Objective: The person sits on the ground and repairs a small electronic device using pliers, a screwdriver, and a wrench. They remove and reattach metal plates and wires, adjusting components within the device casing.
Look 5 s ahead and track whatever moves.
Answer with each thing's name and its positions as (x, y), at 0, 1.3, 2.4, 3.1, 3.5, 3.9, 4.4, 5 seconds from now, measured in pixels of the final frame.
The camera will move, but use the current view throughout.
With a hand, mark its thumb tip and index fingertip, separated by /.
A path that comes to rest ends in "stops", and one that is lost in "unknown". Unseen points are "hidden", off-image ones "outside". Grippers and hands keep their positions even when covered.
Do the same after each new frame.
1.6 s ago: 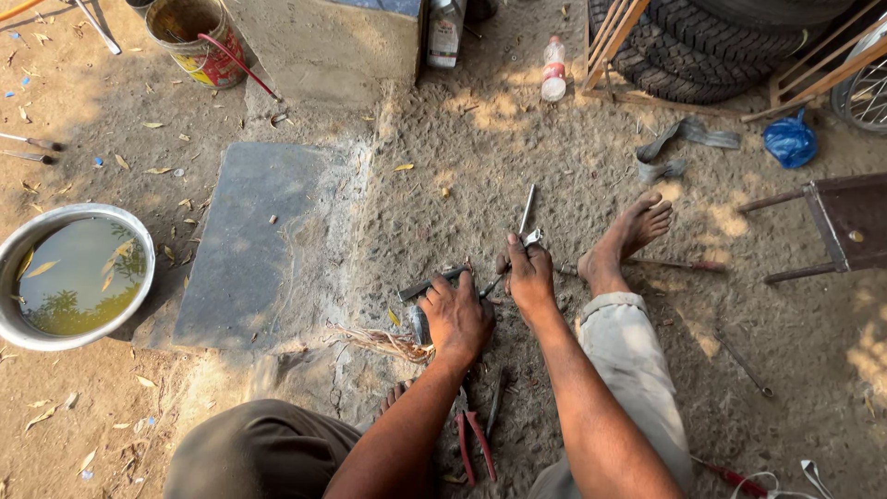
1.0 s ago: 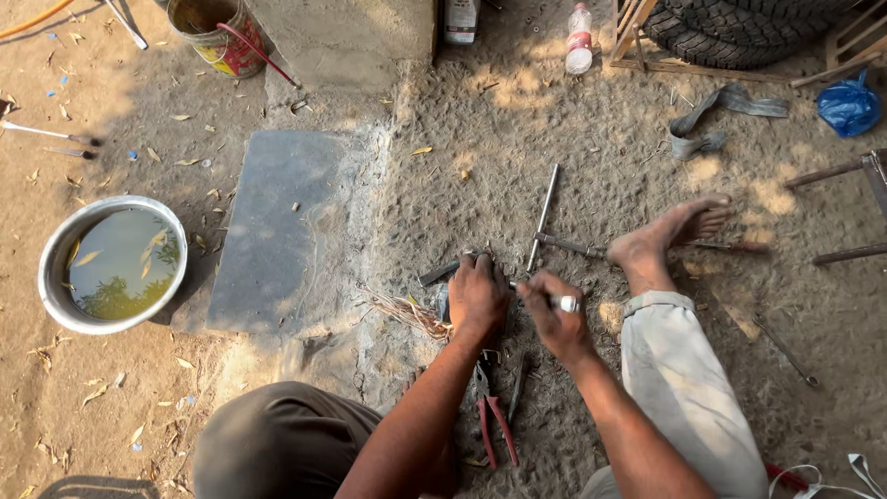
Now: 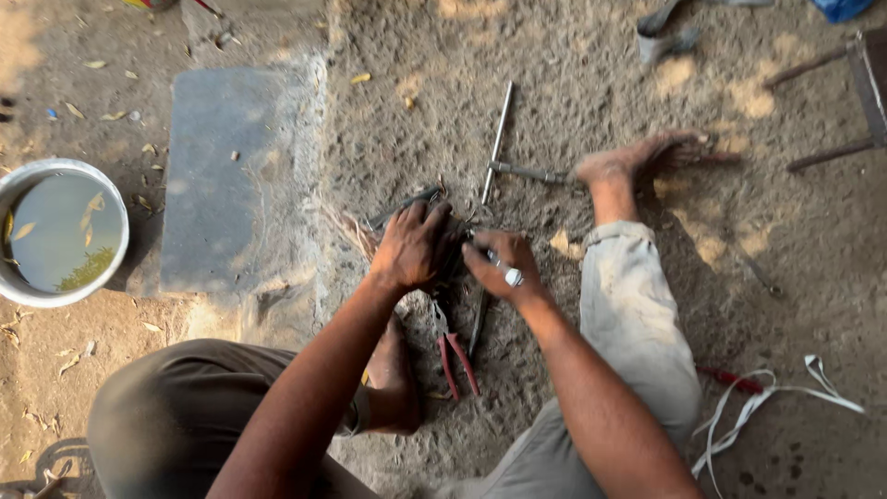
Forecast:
silver combination wrench: (499, 263) (466, 272) (529, 190) (480, 273) (541, 216) (519, 207) (457, 296) (538, 206)
right hand: (464, 250)/(469, 249) (456, 253)/(468, 253) (507, 200)/(496, 216) (483, 280)/(488, 273) (520, 217)/(508, 232) (485, 233)/(486, 242) (471, 283)/(466, 266) (520, 200)/(499, 231)

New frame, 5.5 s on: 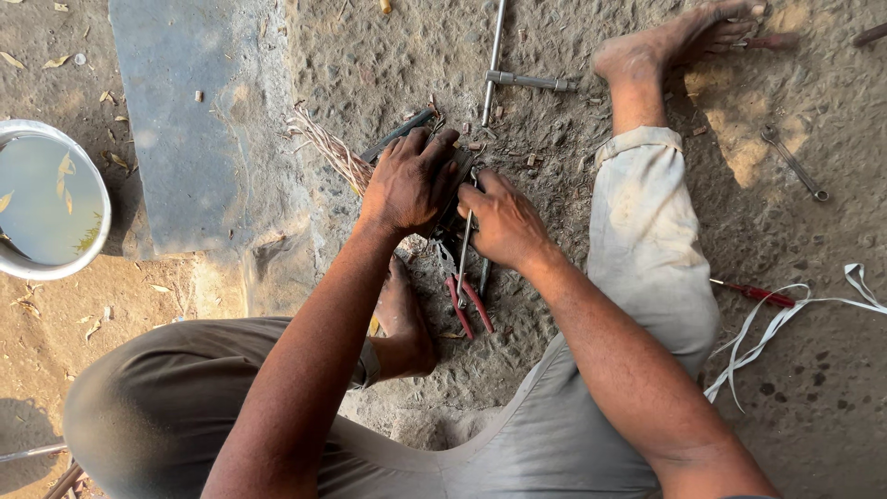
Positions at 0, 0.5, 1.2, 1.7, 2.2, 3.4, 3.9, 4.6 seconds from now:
silver combination wrench: (466, 243) (538, 138) (490, 192) (531, 128) stops
red-handled pliers: (462, 290) (462, 290) (462, 290) (462, 290) (462, 290) (462, 290) (462, 290) (457, 265)
left hand: (455, 168)/(456, 141) (457, 169)/(456, 133) (456, 167)/(455, 138) (455, 166)/(452, 131) (455, 166)/(454, 133) (458, 168)/(457, 134) (457, 163)/(449, 141) (458, 157)/(451, 122)
right hand: (490, 222)/(470, 210) (496, 136)/(491, 171) (480, 195)/(488, 202) (475, 177)/(478, 183) (473, 180)/(471, 174) (481, 169)/(475, 178) (510, 184)/(522, 174) (462, 278)/(466, 245)

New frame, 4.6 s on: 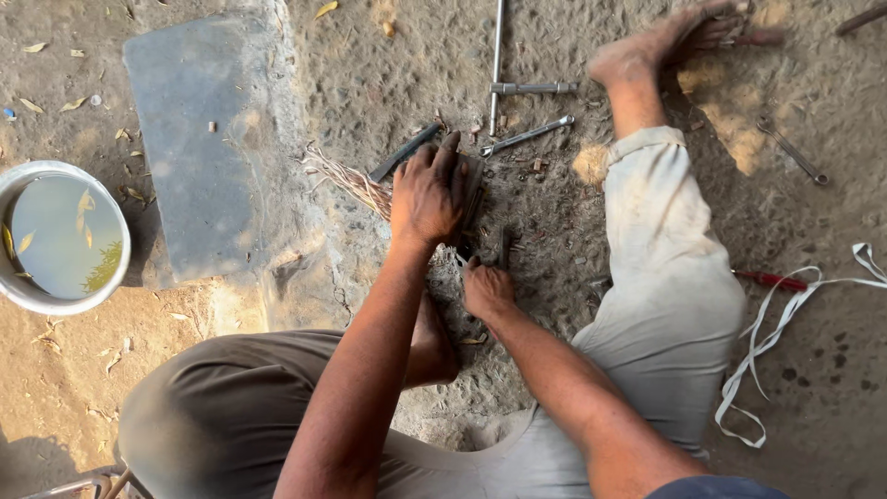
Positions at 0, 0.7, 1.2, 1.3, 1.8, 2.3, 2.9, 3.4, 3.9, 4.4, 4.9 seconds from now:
red-handled pliers: (467, 270) (519, 229) (534, 234) (511, 234) (489, 240) (497, 240) (492, 241) (471, 250) (474, 253) stops
slotted brass-colored metal plate: hidden hidden hidden hidden hidden hidden hidden (372, 131) (461, 189) (532, 196) (509, 256)
slotted brass-colored metal plate: hidden hidden (486, 208) (519, 191) (519, 217) (519, 217) (519, 217) (519, 217) hidden hidden hidden
long thin bolt: hidden hidden hidden hidden hidden hidden hidden (315, 106) (433, 222) (428, 232) (422, 223)
left hand: (461, 165)/(451, 134) (457, 164)/(435, 138) (456, 167)/(437, 142) (457, 167)/(438, 142) (454, 167)/(435, 142) (421, 168)/(426, 162) (406, 150)/(405, 159) (292, 117)/(297, 118) (406, 209)/(415, 203) (391, 217)/(393, 229) (401, 207)/(404, 213)
right hand: (472, 285)/(473, 252) (504, 237)/(495, 229) (489, 240)/(487, 254) (480, 244)/(479, 259) (457, 260)/(460, 274) (470, 252)/(467, 265) (468, 253)/(468, 268) (454, 266)/(461, 280) (442, 231)/(475, 185) (523, 187)/(509, 192) (521, 206)/(522, 202)

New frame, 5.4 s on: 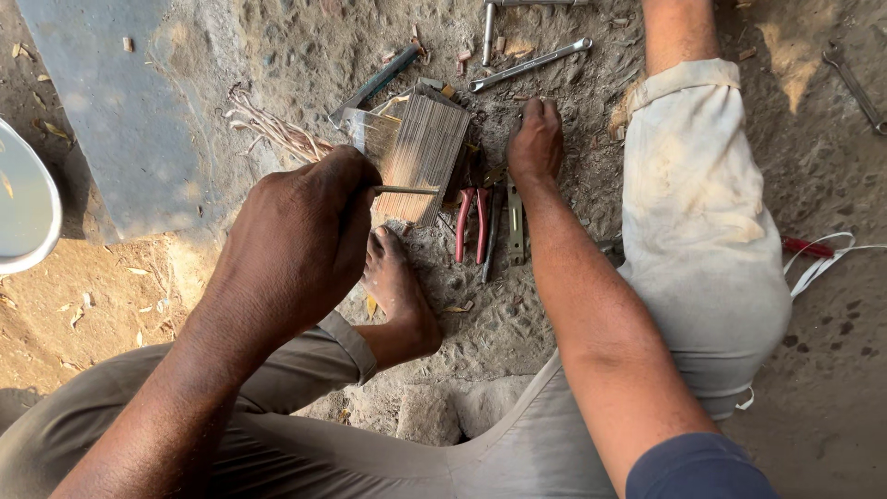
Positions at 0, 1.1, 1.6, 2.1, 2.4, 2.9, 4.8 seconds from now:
long thin bolt: (402, 190) (447, 220) (444, 209) (450, 218) (458, 248) hidden hidden
left hand: (376, 194)/(366, 188) (411, 220)/(409, 217) (405, 209)/(410, 231) (423, 235)/(422, 223) (443, 264)/(451, 243) (448, 266)/(432, 248) (508, 144)/(501, 131)
right hand: (524, 122)/(526, 114) (490, 220)/(481, 195) (481, 217)/(474, 196) (493, 212)/(481, 214) (457, 224)/(477, 230) (437, 240)/(470, 242) unknown

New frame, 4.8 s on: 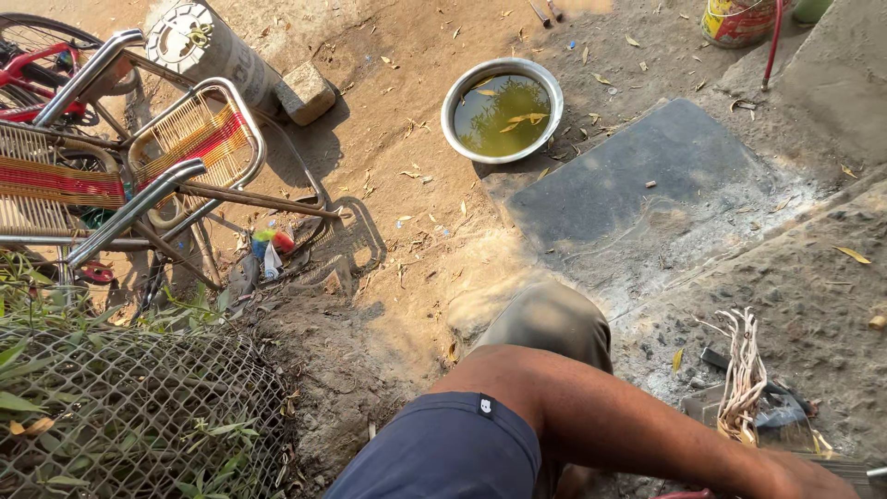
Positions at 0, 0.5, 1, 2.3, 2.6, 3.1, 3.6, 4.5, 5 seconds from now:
left hand: outside outside outside outside (803, 496)/(834, 467) outside/(803, 469) (775, 489)/(786, 466) (776, 496)/(787, 471) (773, 485)/(788, 460)

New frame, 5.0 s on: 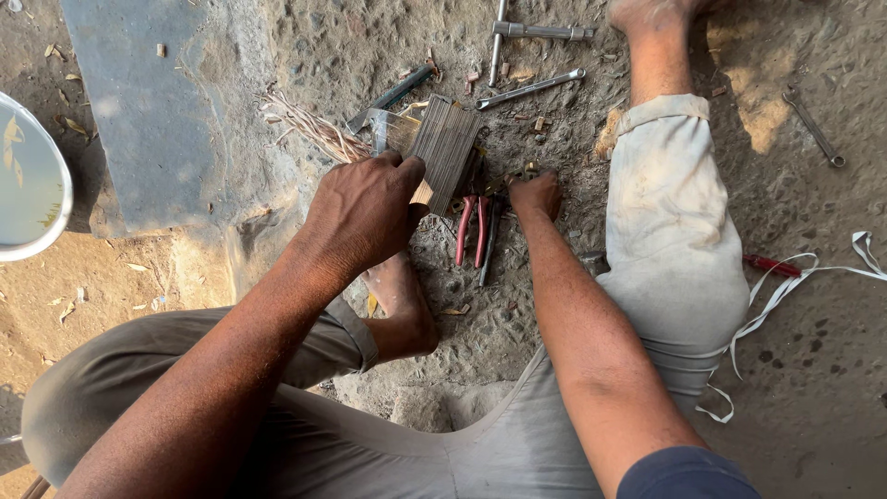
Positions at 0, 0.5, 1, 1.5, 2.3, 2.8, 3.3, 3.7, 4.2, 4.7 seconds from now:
slotted brass-colored metal plate: hidden hidden (565, 175) (493, 188) (607, 137) (534, 64) hidden hidden hidden hidden
slotted brass-colored metal plate: hidden hidden (536, 185) (520, 186) (607, 145) (534, 68) hidden hidden hidden hidden
left hand: (423, 214)/(404, 188) (424, 213)/(407, 187) (458, 232)/(446, 196) (470, 230)/(460, 221) (449, 238)/(442, 229) (429, 221)/(434, 220) (422, 216)/(421, 204) (418, 207)/(409, 192) (374, 205)/(391, 188) (356, 179)/(386, 127)
right hand: (512, 184)/(536, 179) (513, 164)/(519, 162) (598, 132)/(594, 116) (573, 145)/(490, 126) (600, 122)/(589, 124) (523, 71)/(508, 79) (481, 79)/(484, 77) (513, 193)/(525, 181) (506, 189)/(517, 164) (498, 191)/(510, 168)

